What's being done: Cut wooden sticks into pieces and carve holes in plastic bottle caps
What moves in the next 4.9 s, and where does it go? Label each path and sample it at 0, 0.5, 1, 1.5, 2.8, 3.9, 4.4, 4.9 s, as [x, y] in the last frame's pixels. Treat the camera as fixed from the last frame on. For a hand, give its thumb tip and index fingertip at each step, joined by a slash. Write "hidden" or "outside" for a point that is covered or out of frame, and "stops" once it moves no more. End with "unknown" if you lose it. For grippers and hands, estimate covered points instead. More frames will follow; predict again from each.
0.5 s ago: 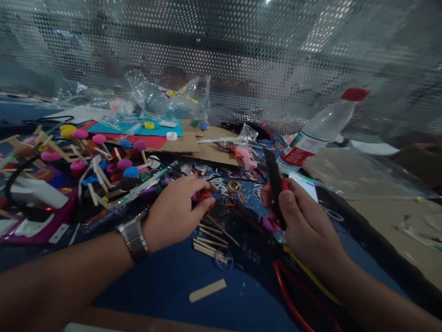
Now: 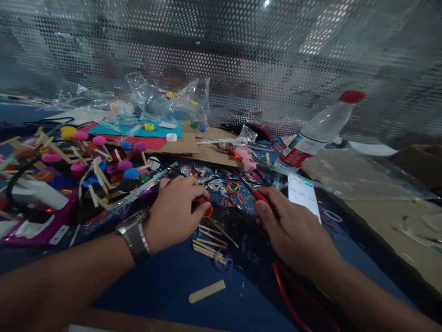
red and black utility knife: [261, 197] [272, 204] [274, 239] [288, 226] [258, 217] [255, 220] stops
pink bottle cap: [270, 224] [270, 224] [235, 202] [205, 183] [199, 175] [205, 186] stops
left hand: [208, 202]/[207, 206] [223, 219]/[224, 202] [240, 241]/[235, 231] [217, 185]/[211, 181] [204, 173]/[212, 169] [225, 199]/[220, 172] [211, 180]/[216, 189] [206, 180]/[216, 191]
right hand: [255, 198]/[255, 204] [276, 214]/[253, 217] [289, 258]/[251, 253] [302, 243]/[264, 228] [248, 222]/[233, 199] [246, 223]/[231, 201] stops

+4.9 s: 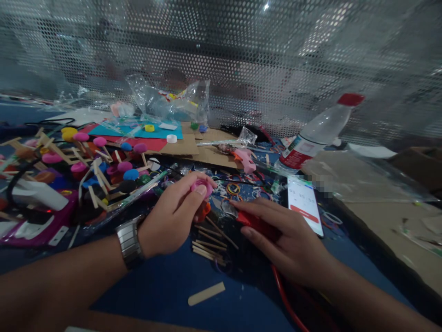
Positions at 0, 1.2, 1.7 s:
left hand: [205, 181]/[215, 192] [214, 193]/[214, 195] [235, 222]/[211, 197]

